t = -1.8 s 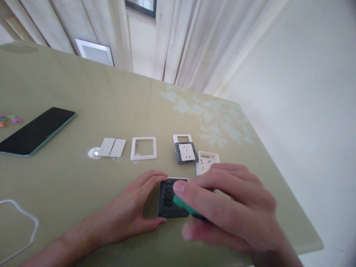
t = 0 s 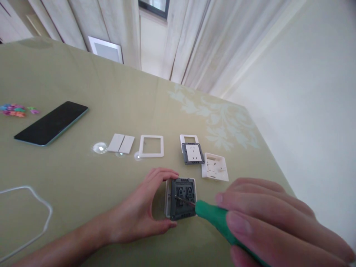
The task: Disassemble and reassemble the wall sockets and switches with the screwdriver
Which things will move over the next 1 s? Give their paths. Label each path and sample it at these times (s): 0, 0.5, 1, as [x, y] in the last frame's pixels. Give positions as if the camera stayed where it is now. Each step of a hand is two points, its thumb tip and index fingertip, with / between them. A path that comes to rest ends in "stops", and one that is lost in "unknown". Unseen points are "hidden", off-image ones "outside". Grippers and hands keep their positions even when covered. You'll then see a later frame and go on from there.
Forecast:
green-handled screwdriver: [210, 213] [205, 208] [199, 200]
right hand: [222, 248]/[216, 218] [214, 236]/[211, 207] [206, 207]/[194, 191]

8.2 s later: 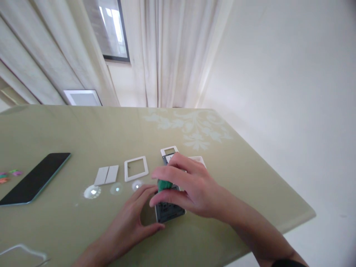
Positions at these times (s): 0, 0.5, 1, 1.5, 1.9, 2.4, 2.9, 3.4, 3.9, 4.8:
green-handled screwdriver: [164, 185] [175, 180] [214, 179] [214, 185] [214, 186] [216, 185] [218, 184] [221, 183] stops
left hand: [159, 221]/[162, 190] [161, 224]/[163, 190] [137, 170]/[134, 165] [129, 170]/[127, 164] [130, 171]/[128, 166] [132, 172]/[130, 169] [177, 195]/[176, 193] [183, 202]/[178, 202] [180, 204]/[179, 205] [179, 208]/[177, 212]
right hand: [153, 199]/[148, 177] [160, 177]/[177, 165] [239, 169]/[229, 168] [237, 172]/[227, 172] [235, 172]/[225, 172] [237, 171]/[227, 173] [242, 169]/[230, 172] [245, 169]/[232, 173] stops

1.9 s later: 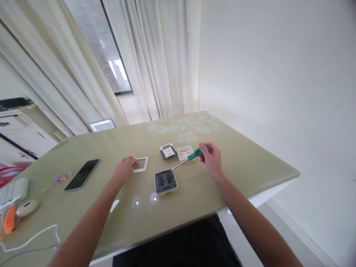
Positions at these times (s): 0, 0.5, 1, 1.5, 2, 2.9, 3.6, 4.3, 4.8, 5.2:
green-handled screwdriver: [191, 156] [193, 156] [195, 155] [197, 155] [197, 156] [198, 156] [197, 152] [158, 137] stops
left hand: [139, 166]/[137, 163] [140, 166]/[139, 164] [169, 170]/[170, 171] [174, 174]/[172, 176] [172, 175]/[172, 178] [171, 178]/[171, 182] [170, 196]/[174, 170] [162, 186]/[162, 164] stops
right hand: [200, 142]/[200, 148] [201, 141]/[202, 148] [205, 140]/[204, 147] [207, 139]/[206, 147] [207, 139]/[206, 147] [208, 139]/[207, 148] [210, 139]/[208, 142] [156, 138]/[155, 129] [156, 140]/[154, 132] [156, 139]/[154, 132]

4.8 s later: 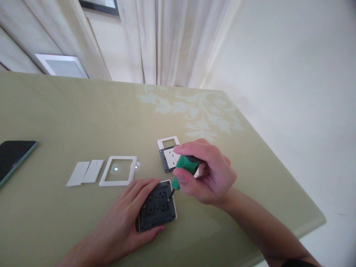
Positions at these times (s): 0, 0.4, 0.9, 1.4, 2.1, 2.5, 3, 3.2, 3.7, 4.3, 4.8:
green-handled screwdriver: [180, 176] [177, 178] [175, 181] [168, 184] [170, 196] [170, 209] [174, 211] [175, 211] [175, 204] [180, 200] [179, 204]
right hand: [172, 172]/[174, 153] [172, 170]/[174, 153] [169, 182]/[172, 154] [169, 198]/[156, 163] [192, 199]/[157, 182] [193, 214]/[158, 197] [187, 238]/[161, 184] [181, 227]/[161, 180] [190, 218]/[161, 168] [193, 204]/[162, 173] [173, 217]/[164, 174]

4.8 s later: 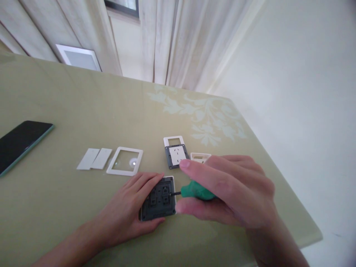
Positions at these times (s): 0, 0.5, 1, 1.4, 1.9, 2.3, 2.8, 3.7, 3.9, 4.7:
green-handled screwdriver: [191, 191] [191, 184] [190, 194] [199, 190] [195, 185] [198, 193] [200, 190] [191, 164] [182, 152] [176, 159]
dark switch module with white back box: [159, 199] [159, 198] [159, 198] [159, 198] [159, 199] [159, 199] [160, 202] [139, 192] stops
small metal screw: [170, 194] [171, 197] [170, 197] [171, 198] [172, 198] [175, 201] hidden hidden hidden hidden
left hand: [158, 214]/[165, 177] [158, 213]/[165, 178] [157, 213]/[165, 177] [158, 213]/[166, 177] [157, 212]/[165, 178] [158, 213]/[166, 177] [160, 218]/[170, 179] [134, 166]/[152, 164] [133, 168]/[151, 165] [137, 168]/[154, 166]
right hand: [183, 202]/[180, 163] [195, 202]/[176, 158] [186, 208]/[178, 171] [188, 201]/[183, 161] [196, 207]/[178, 163] [202, 207]/[173, 164] [174, 206]/[187, 177] [219, 129]/[208, 136] [196, 127]/[193, 137] [186, 135]/[185, 144]

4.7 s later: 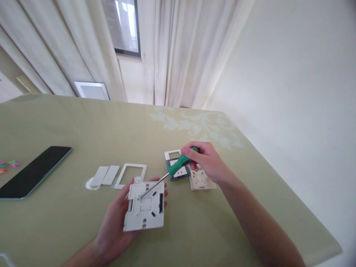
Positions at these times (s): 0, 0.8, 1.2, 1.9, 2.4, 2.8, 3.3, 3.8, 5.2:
green-handled screwdriver: [174, 169] [178, 165] [180, 166] [179, 167] [186, 166] [187, 166] [197, 162] [203, 163] [197, 168]
dark switch module with white back box: [145, 205] [144, 208] [144, 208] [147, 212] [147, 210] [149, 209] [154, 212] [155, 215] [151, 210]
left hand: [141, 182]/[157, 180] [140, 184]/[155, 183] [141, 184]/[157, 182] [143, 184]/[161, 186] [143, 183]/[159, 183] [142, 183]/[159, 179] [159, 226]/[160, 184] [151, 205]/[168, 192] [157, 200]/[161, 205]
right hand: [180, 147]/[182, 156] [185, 145]/[186, 155] [190, 141]/[189, 153] [190, 142]/[189, 153] [198, 137]/[195, 149] [198, 136]/[196, 149] [211, 130]/[207, 143] [220, 127]/[214, 142] [211, 133]/[207, 146]

